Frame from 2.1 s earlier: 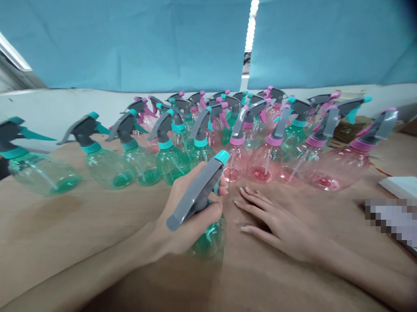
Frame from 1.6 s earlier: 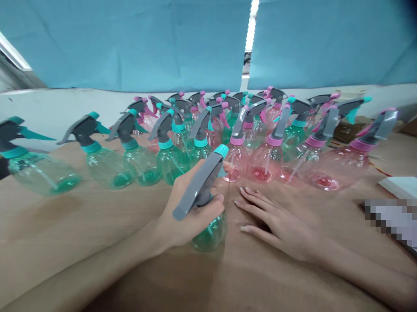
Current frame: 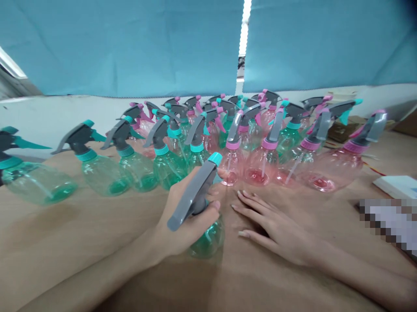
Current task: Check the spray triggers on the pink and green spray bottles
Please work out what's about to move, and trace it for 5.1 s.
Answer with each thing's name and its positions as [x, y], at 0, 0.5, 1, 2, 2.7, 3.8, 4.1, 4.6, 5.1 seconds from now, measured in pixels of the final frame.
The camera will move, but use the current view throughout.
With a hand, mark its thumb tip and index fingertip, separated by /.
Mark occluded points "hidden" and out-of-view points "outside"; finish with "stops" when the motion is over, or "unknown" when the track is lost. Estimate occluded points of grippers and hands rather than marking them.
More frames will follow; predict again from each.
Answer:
green spray bottle: [203, 218] [198, 221] [170, 226] [121, 236] [37, 200] [59, 177] [64, 173] stops
green spray bottle: [96, 164] [96, 164] [96, 164] [96, 164] [96, 164] [98, 176] [95, 178] [54, 231] [150, 257]
left hand: [218, 205]/[228, 182] [209, 210]/[216, 194] unknown
right hand: [244, 235]/[233, 205] [243, 235]/[233, 206] [242, 236]/[233, 208] [124, 283]/[134, 212] [66, 200]/[100, 172] [75, 182]/[102, 171] [68, 187]/[101, 173] [49, 246]/[67, 213] [133, 309]/[161, 246]

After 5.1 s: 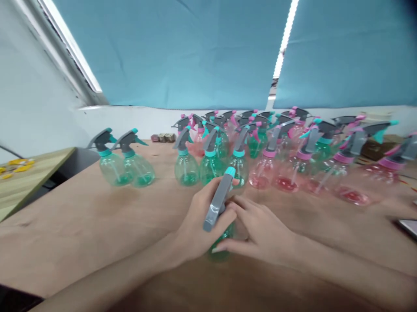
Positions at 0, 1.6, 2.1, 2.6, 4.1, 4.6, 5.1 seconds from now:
green spray bottle: [220, 220] [249, 197] [250, 196] [251, 195] [251, 195] [250, 195] [246, 196]
left hand: [234, 206]/[238, 188] [257, 185]/[257, 185] unknown
right hand: [214, 250]/[218, 219] [265, 228]/[255, 200] [265, 227]/[255, 201] unknown

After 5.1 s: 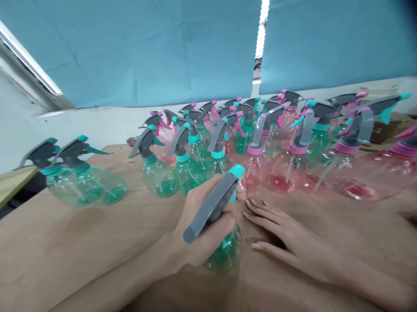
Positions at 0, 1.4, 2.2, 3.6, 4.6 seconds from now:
green spray bottle: [219, 227] [220, 220] [219, 219] [219, 214] [216, 215]
left hand: [231, 211]/[234, 209] [231, 209]/[234, 197] [227, 206]/[228, 201] [231, 201]/[240, 177] [228, 202]/[227, 198]

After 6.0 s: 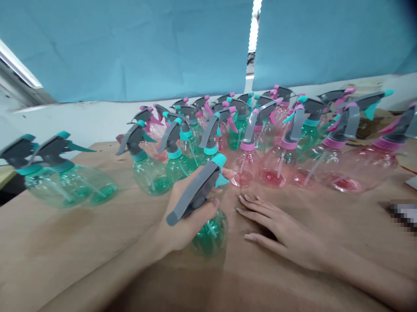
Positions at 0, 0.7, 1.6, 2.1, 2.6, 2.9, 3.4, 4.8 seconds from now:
green spray bottle: [205, 213] [206, 212] [206, 213] [206, 214] [206, 215] [207, 213] [207, 213] [117, 235]

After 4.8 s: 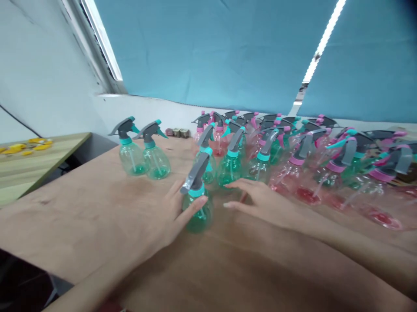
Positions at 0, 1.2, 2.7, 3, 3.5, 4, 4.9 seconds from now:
green spray bottle: [197, 196] [176, 161] [178, 153] stops
green spray bottle: [206, 153] [204, 156] [199, 180] [204, 200] [244, 231] [279, 220] hidden
left hand: [203, 196]/[202, 186] [181, 160]/[179, 152] [169, 162]/[163, 150] [178, 179]/[178, 169] [269, 216]/[267, 186] [293, 208]/[302, 199] unknown
right hand: [228, 205]/[224, 189] [196, 154]/[208, 147] [193, 180]/[199, 174] [197, 204]/[205, 194] [234, 256]/[238, 219] [288, 253]/[278, 210] [299, 254]/[284, 214]

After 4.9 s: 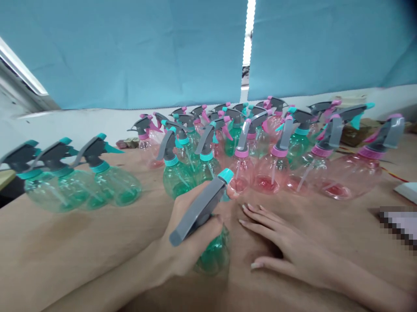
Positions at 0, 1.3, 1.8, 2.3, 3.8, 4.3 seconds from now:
right hand: [256, 267]/[242, 219] [256, 254]/[241, 222] unknown

